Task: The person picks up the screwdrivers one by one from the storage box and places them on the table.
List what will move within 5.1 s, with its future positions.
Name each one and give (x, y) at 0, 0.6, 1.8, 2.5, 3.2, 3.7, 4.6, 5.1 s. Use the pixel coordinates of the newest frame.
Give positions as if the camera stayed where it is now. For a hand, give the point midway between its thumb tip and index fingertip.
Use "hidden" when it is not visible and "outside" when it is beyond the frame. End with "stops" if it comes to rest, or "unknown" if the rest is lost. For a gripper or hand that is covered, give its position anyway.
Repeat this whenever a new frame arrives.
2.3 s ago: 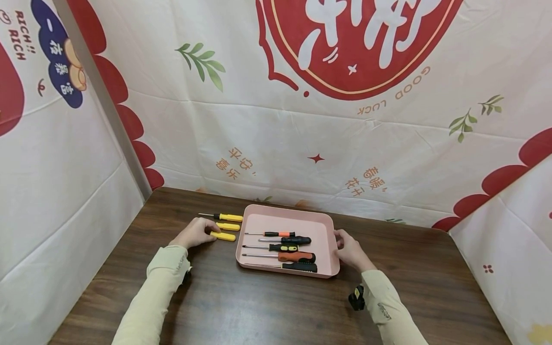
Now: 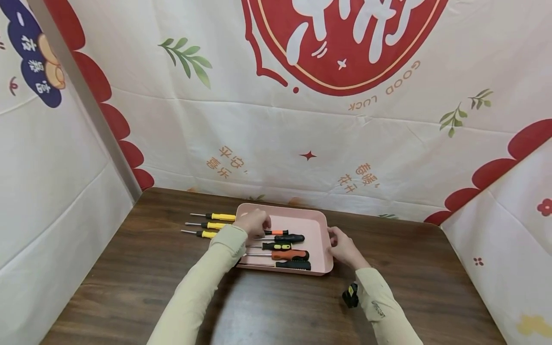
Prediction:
small black screwdriver with orange band: (268, 232) (268, 232) (251, 226) (219, 234) (201, 241) (198, 248) (197, 251) (207, 253)
left hand: (275, 233) (274, 234) (259, 225) (225, 234) (210, 241) (207, 247) (208, 249) (225, 225)

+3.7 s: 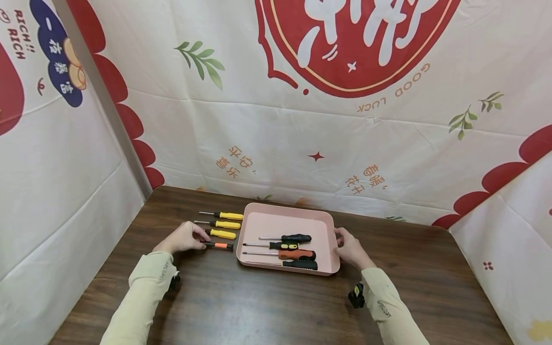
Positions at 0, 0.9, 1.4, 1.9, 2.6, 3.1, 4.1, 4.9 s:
small black screwdriver with orange band: (210, 244) (209, 247) (222, 247) stops
left hand: (216, 245) (216, 247) (233, 224) (255, 217) (252, 222) stops
right hand: (344, 241) (344, 241) (343, 241) (343, 241) (341, 227) (317, 229) (308, 240) (310, 230)

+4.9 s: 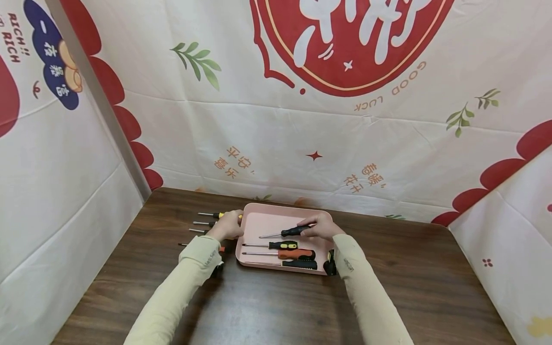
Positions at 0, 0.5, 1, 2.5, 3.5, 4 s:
black-handled screwdriver: (286, 233) (294, 223) (314, 213) (367, 218) (366, 227) (364, 226)
right hand: (309, 230) (317, 220) (340, 212) (393, 221) (392, 233) (388, 234)

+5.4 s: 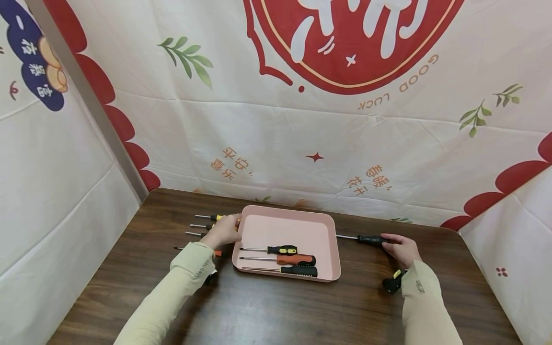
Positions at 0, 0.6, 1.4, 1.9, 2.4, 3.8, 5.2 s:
black-handled screwdriver: (362, 239) (352, 259) stops
right hand: (387, 239) (395, 236) (368, 214) (328, 219) (301, 231) (295, 251) (303, 238)

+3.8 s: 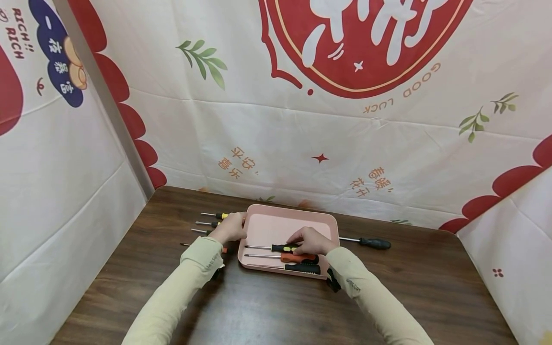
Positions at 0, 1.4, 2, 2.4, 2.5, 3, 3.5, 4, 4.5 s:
black screwdriver with yellow spots: (275, 248) (281, 240) (302, 228) (317, 224) (322, 223) (345, 224) (360, 228) (370, 233) (376, 242)
right hand: (299, 249) (307, 237) (329, 228) (345, 224) (351, 224) (375, 226) (391, 229) (400, 234) (406, 242)

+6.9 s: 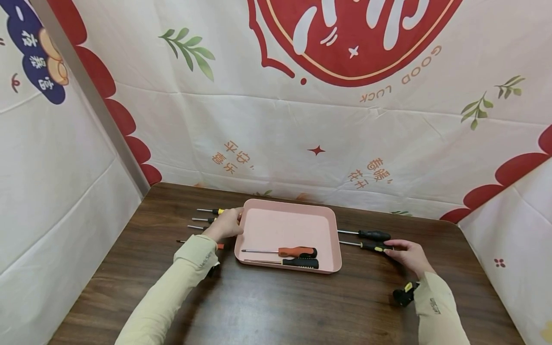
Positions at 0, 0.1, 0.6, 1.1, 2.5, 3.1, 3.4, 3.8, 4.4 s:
large orange-handled screwdriver: (281, 252) (281, 252) (281, 252) (281, 252) (281, 252) (282, 252) (281, 252) (284, 246) (289, 243)
right hand: (392, 247) (392, 247) (395, 246) (392, 228) (308, 245) (309, 254) (309, 253) (311, 244) (320, 238)

